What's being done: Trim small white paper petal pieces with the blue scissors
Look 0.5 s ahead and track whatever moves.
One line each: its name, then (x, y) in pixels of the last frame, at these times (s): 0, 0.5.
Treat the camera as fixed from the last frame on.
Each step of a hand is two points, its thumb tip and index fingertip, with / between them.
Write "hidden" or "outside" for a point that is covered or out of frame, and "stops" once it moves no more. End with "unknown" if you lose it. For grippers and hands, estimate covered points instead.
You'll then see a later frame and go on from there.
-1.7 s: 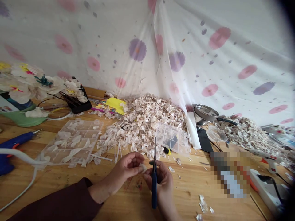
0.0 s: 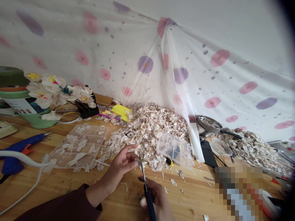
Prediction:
blue-handled scissors: (146, 187) (149, 180)
right hand: (142, 198)/(142, 179) (147, 185)/(148, 168)

